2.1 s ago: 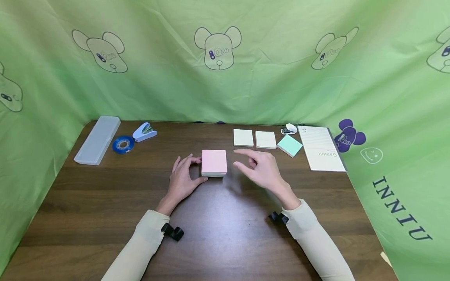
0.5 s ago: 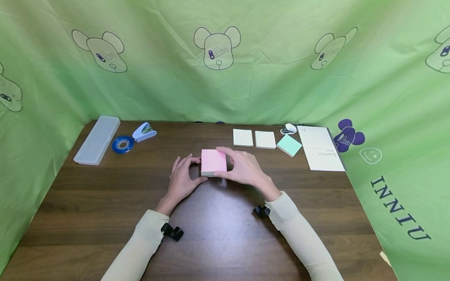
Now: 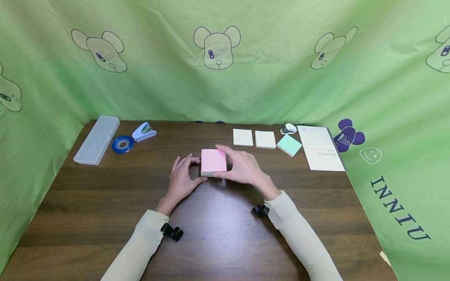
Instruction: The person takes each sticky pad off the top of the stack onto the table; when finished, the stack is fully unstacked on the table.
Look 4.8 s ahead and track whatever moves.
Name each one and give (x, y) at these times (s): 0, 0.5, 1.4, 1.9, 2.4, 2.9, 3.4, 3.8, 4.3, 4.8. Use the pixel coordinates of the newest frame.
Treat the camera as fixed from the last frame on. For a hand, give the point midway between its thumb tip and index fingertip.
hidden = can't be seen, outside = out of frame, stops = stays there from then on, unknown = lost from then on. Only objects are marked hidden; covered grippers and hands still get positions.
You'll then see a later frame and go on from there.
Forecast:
pink sticky note pad: (214, 160) (215, 160) (220, 156) (228, 155) (237, 153) (241, 153) (244, 155) stops
right hand: (218, 162) (218, 163) (224, 159) (232, 158) (241, 156) (246, 154) (249, 157) stops

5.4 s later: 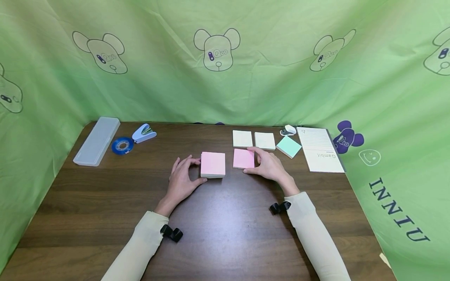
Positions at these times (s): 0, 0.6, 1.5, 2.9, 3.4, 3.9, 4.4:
right hand: (249, 160) (244, 160) (235, 156) (221, 164) stops

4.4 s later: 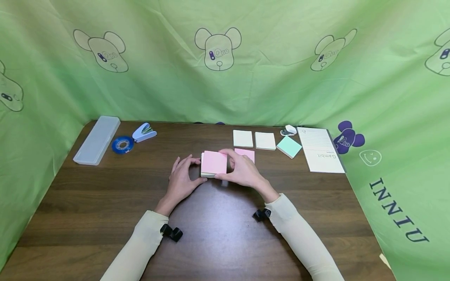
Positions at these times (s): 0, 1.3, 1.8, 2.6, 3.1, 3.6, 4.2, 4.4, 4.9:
pink sticky note pad: (215, 162) (220, 159) (227, 159) (238, 161) (246, 160) (255, 158) (263, 159) (265, 160) (268, 161)
right hand: (220, 166) (226, 162) (233, 162) (244, 164) (252, 162) (261, 162) (269, 162) (271, 162) (274, 163)

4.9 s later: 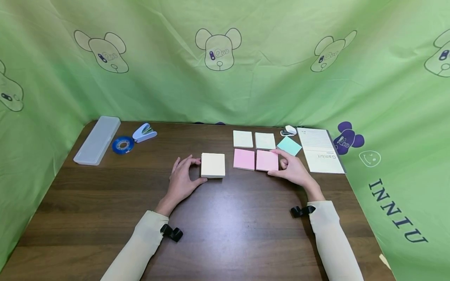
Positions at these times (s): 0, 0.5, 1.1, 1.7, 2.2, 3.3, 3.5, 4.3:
right hand: (273, 162) (273, 164) (272, 164) (272, 163) (272, 160) (254, 160) (250, 160) (229, 164)

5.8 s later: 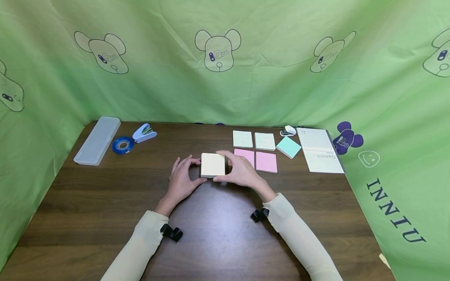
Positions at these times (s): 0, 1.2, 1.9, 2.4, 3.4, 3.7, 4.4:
pale yellow sticky note pad: (213, 164) (215, 163) (220, 161) (228, 161) (249, 163) (255, 166) (275, 164)
right hand: (218, 166) (219, 166) (224, 164) (232, 163) (254, 167) (260, 169) (281, 167)

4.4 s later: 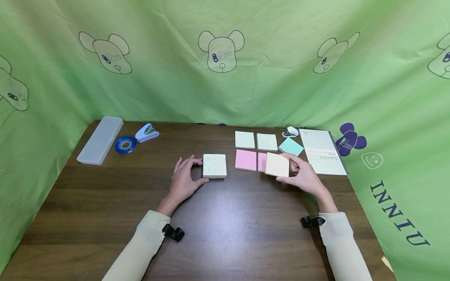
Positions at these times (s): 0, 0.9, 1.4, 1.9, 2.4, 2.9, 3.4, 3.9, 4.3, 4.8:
pale yellow sticky note pad: (277, 165) (292, 167) stops
right hand: (283, 168) (298, 171) (298, 173) (300, 173) (301, 173) (301, 172) (296, 170) (287, 167) (276, 168) (261, 168)

